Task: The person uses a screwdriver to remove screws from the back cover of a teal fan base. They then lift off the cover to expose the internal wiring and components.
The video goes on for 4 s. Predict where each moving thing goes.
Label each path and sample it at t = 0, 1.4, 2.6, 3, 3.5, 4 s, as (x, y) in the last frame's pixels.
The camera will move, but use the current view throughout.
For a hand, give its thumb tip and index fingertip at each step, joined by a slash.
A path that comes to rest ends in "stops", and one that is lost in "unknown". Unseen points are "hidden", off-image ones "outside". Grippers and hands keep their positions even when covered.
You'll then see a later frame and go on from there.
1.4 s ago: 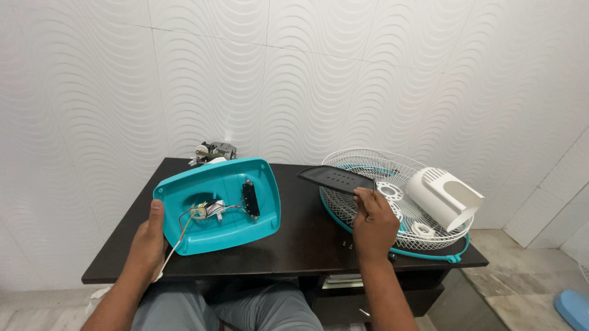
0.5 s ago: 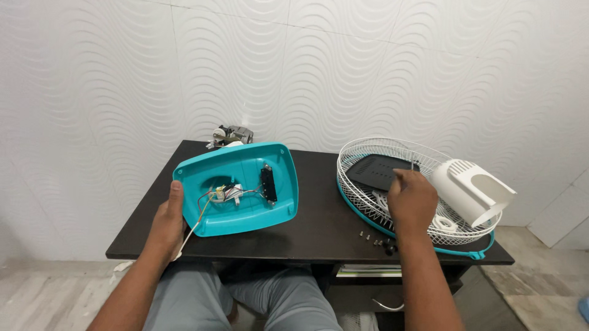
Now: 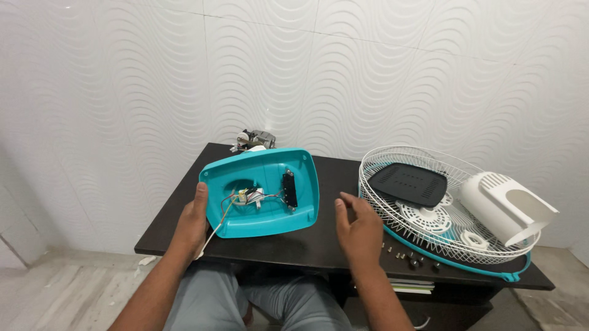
teal fan base: (260, 193) (260, 188) (263, 189) (263, 192) (263, 191) (273, 190)
yellow-handled screwdriver: hidden (322, 215) (367, 214) (359, 224) (330, 223) (326, 223)
left hand: (198, 186)/(226, 196) (195, 183)/(219, 180) (199, 182)/(226, 197) (198, 186)/(228, 194) (197, 186)/(228, 195) (213, 191)/(239, 202)
right hand: (339, 200)/(343, 194) (330, 206)/(334, 201) (360, 203)/(342, 200) (345, 214)/(341, 211) (345, 217)/(330, 215) (334, 222)/(325, 218)

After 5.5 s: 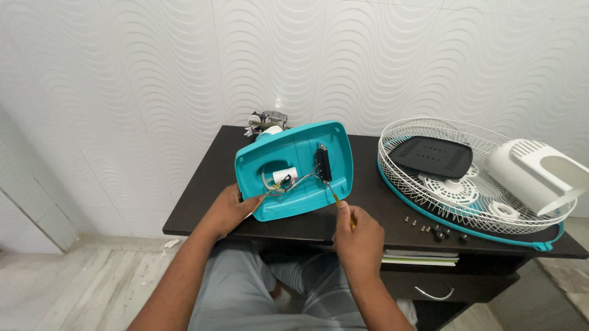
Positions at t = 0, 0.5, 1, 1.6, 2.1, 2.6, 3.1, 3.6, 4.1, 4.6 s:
right hand: (342, 203)/(336, 213) (336, 203)/(342, 194) (341, 199)/(346, 203) (341, 199)/(345, 204) (339, 204)/(346, 208) (339, 203)/(348, 209) (340, 200)/(346, 203) (337, 210)/(340, 199) (328, 215)/(332, 203) (335, 210)/(340, 198)

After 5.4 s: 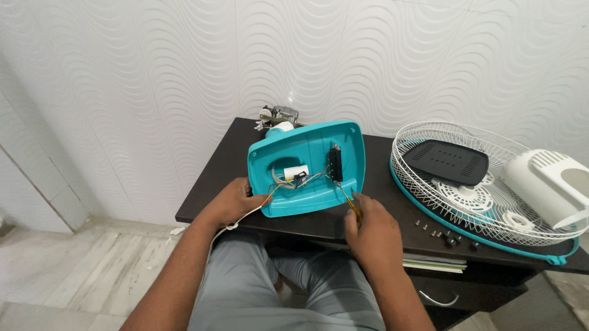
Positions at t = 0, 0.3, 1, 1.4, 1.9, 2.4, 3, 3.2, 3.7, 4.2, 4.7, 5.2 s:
yellow-handled screwdriver: (352, 203) (356, 204) (344, 193) (352, 192) (345, 194) (352, 193) (403, 218) (447, 235) (445, 241) (448, 239) (433, 235) (363, 197)
small metal screw: (339, 185) (339, 185) (339, 186) (341, 186) hidden hidden hidden hidden hidden hidden hidden (422, 239)
left hand: (271, 198)/(271, 193) (271, 198)/(270, 192) (272, 199)/(271, 195) (272, 199)/(270, 196) (272, 199)/(270, 196) (273, 200)/(271, 196) (272, 199)/(269, 197) (271, 198)/(269, 198) (271, 199)/(267, 198) (272, 198)/(269, 194) (257, 191)/(259, 169) (335, 134)/(330, 109)
right hand: (350, 210)/(355, 194) (355, 207)/(358, 203) (337, 189)/(343, 190) (338, 185)/(346, 190) (338, 194)/(343, 188) (339, 186)/(347, 192) (395, 209)/(398, 203) (432, 221)/(434, 218) (428, 237)/(432, 233) (433, 236)/(441, 232) (417, 243)/(424, 229) (361, 217)/(369, 198)

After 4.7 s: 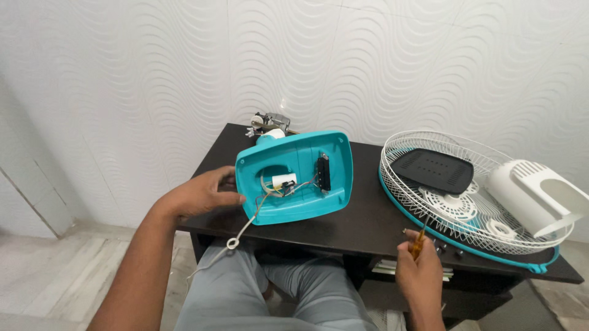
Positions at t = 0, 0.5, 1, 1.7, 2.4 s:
teal fan base: (294, 177) (296, 182) (299, 186) (302, 193) (303, 192)
yellow-handled screwdriver: (419, 241) (351, 203) (346, 194) stops
left hand: (245, 197)/(248, 175) (323, 142)/(319, 117) (329, 167)/(322, 152) (332, 171)/(327, 160) (333, 172)/(327, 162)
right hand: (404, 249)/(410, 235) (348, 223)/(357, 204) (346, 200)/(352, 190) (353, 196)/(345, 198) (354, 195)/(342, 203)

